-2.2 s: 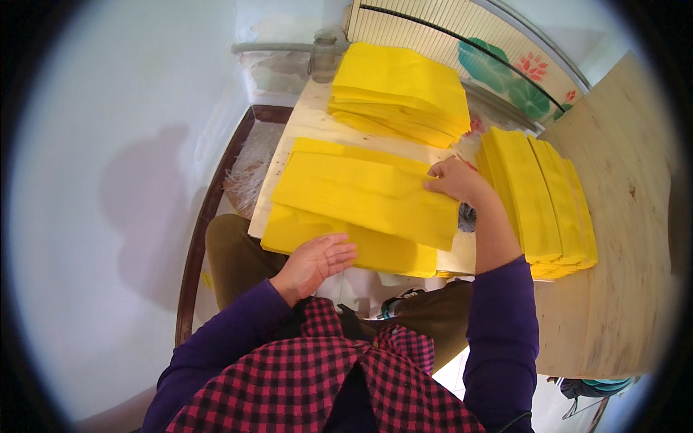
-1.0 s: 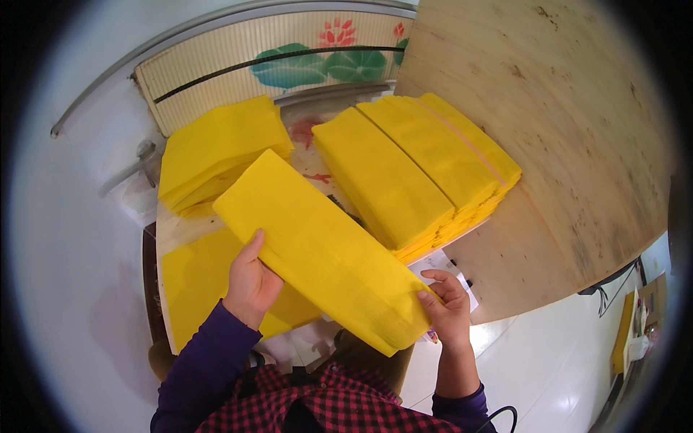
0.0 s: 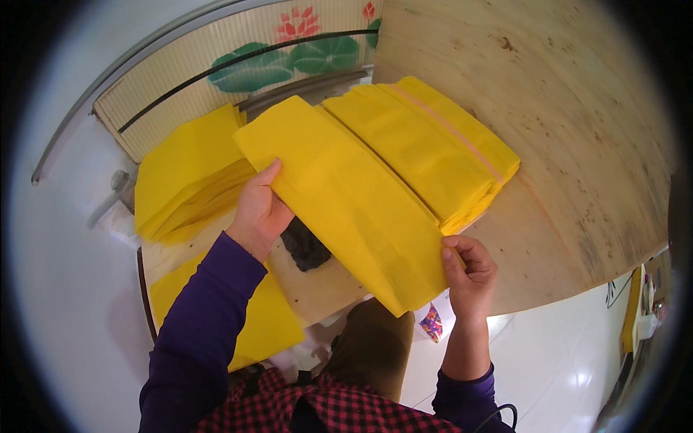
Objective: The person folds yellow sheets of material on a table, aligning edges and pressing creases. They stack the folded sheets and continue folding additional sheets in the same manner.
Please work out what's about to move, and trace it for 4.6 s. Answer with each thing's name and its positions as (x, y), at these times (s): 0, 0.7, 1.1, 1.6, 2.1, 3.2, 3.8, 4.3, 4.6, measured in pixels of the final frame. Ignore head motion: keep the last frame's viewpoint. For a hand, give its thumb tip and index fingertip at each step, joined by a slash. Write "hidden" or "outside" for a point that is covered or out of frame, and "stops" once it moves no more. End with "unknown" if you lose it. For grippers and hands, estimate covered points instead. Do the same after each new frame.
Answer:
folded yellow sheet: (346, 200) (469, 114) (464, 128) (457, 132) (457, 133) (454, 136) (458, 139) (460, 137) (454, 124)
left hand: (275, 158)/(291, 150) (407, 62)/(412, 63) (412, 74)/(415, 76) (407, 82)/(408, 84) (393, 80)/(391, 80) (387, 82)/(389, 76) (422, 105)/(411, 95) (420, 102)/(411, 91) (397, 83)/(395, 68)
right hand: (446, 251)/(445, 241) (533, 137)/(529, 135) (516, 139)/(512, 139) (509, 145)/(507, 144) (510, 150)/(508, 149) (511, 157)/(510, 156) (511, 158)/(511, 157) (515, 156)/(515, 155) (533, 168)/(532, 166)

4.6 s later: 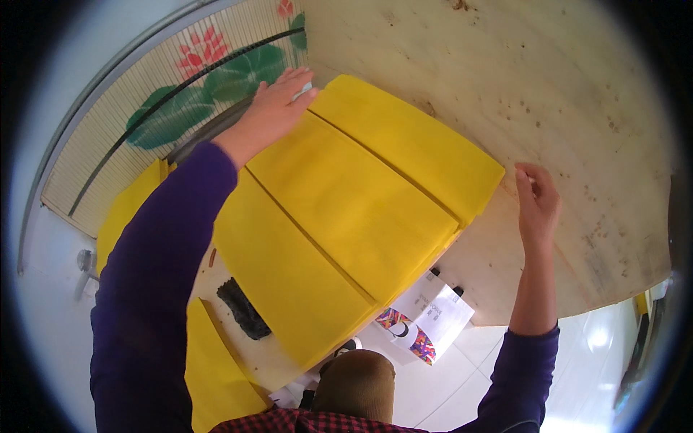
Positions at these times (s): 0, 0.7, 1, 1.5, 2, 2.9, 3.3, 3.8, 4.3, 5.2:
thin stack of flat yellow sheets: (214, 379) (214, 379) (214, 379) (214, 379) (214, 379) (214, 379) (214, 379) (214, 379) (214, 379) (194, 375)
left hand: (313, 95)/(311, 73) (139, 389)/(126, 366) (159, 414)/(145, 396) (177, 432)/(164, 417) (161, 425)/(156, 418) (169, 417)/(172, 414) (166, 417)/(168, 415) (168, 417)/(166, 411) (158, 404)/(155, 394) (153, 374)/(153, 371)
right hand: (520, 174)/(519, 170) (355, 389)/(363, 397) (263, 325)/(267, 315) (265, 298)/(273, 300) (321, 323)/(335, 329) (380, 315)/(393, 300) (373, 315)/(379, 304) (361, 343)/(368, 332) (347, 365)/(349, 351) (218, 337)/(215, 327)

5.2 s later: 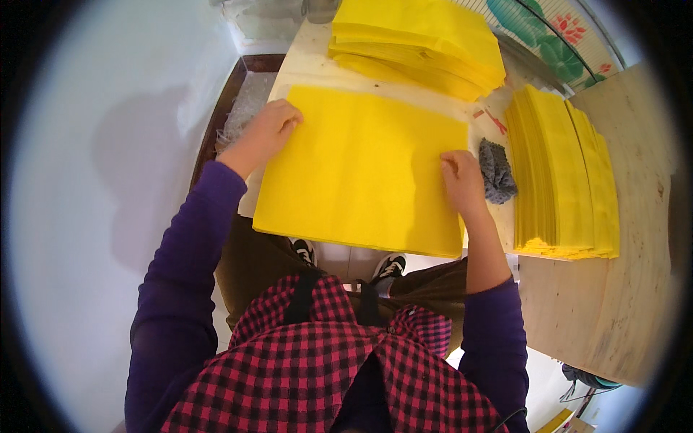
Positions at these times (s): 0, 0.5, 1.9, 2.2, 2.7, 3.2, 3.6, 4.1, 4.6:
left hand: (292, 123)/(294, 120) (282, 161)/(287, 157) (280, 153)/(286, 146) (283, 147)/(289, 140) (286, 150)/(291, 144) (281, 159)/(286, 154) (279, 175)/(284, 169) (276, 176)/(282, 170) (274, 181)/(281, 173)
right hand: (446, 164)/(448, 155) (449, 190)/(448, 181) (457, 186)/(458, 175) (454, 175)/(455, 166) (451, 176)/(451, 166) (449, 184)/(451, 172) (448, 203)/(449, 191) stops

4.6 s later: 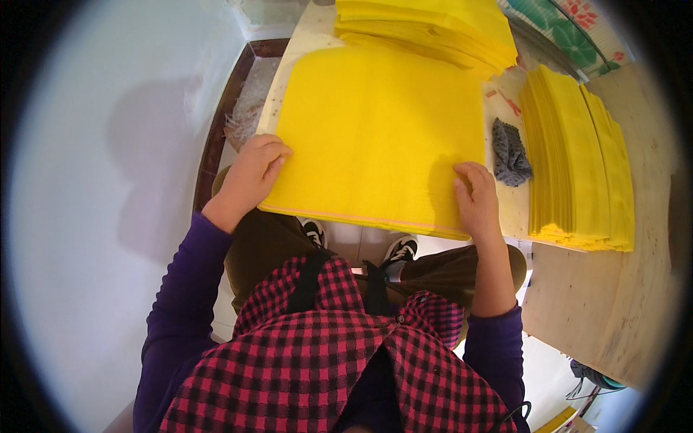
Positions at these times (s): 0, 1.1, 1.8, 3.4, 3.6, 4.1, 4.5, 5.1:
left hand: (279, 160)/(286, 152) (271, 167)/(278, 150) (274, 161)/(275, 155) (265, 154)/(270, 137) (269, 145)/(273, 126) (272, 149)/(276, 130) (278, 158)/(277, 129) (271, 158)/(275, 128)
right hand: (459, 182)/(461, 168) (472, 205)/(475, 189) (480, 231)/(482, 217) (487, 207)/(493, 189) (480, 189)/(489, 172) (476, 196)/(485, 180) (472, 201)/(478, 184) (478, 198)/(477, 187)

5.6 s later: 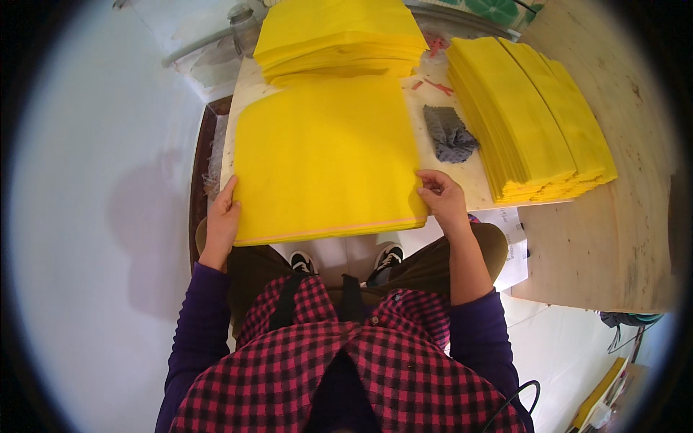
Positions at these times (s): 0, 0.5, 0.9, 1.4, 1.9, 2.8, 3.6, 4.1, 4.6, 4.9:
right hand: (419, 189)/(419, 174) (419, 187)/(417, 173) (419, 187)/(416, 173) (419, 181)/(418, 177) (422, 183)/(423, 179) (425, 188)/(424, 174) (451, 161)/(457, 152) (446, 154)/(448, 152) (440, 201)/(436, 197) (435, 215)/(429, 213)

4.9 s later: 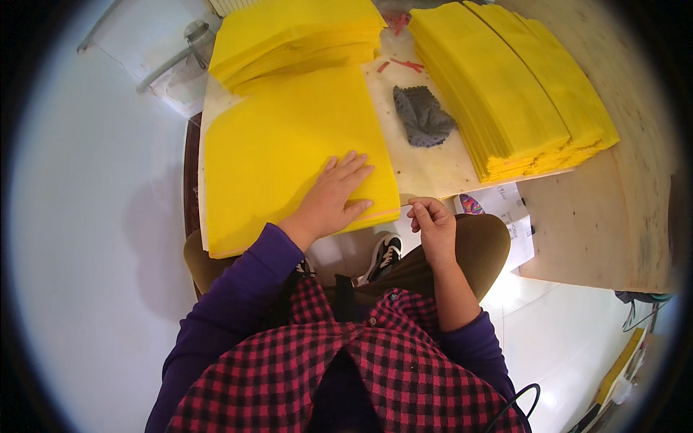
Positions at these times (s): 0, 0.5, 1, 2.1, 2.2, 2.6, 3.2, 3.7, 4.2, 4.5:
right hand: (415, 204)/(410, 202) (397, 209)/(404, 200) (397, 201)/(403, 197) (394, 188)/(403, 178) (394, 186)/(402, 178) (405, 191)/(405, 188) (396, 198)/(395, 186) (400, 196)/(399, 187) (419, 188)/(419, 192) (423, 180)/(426, 187)

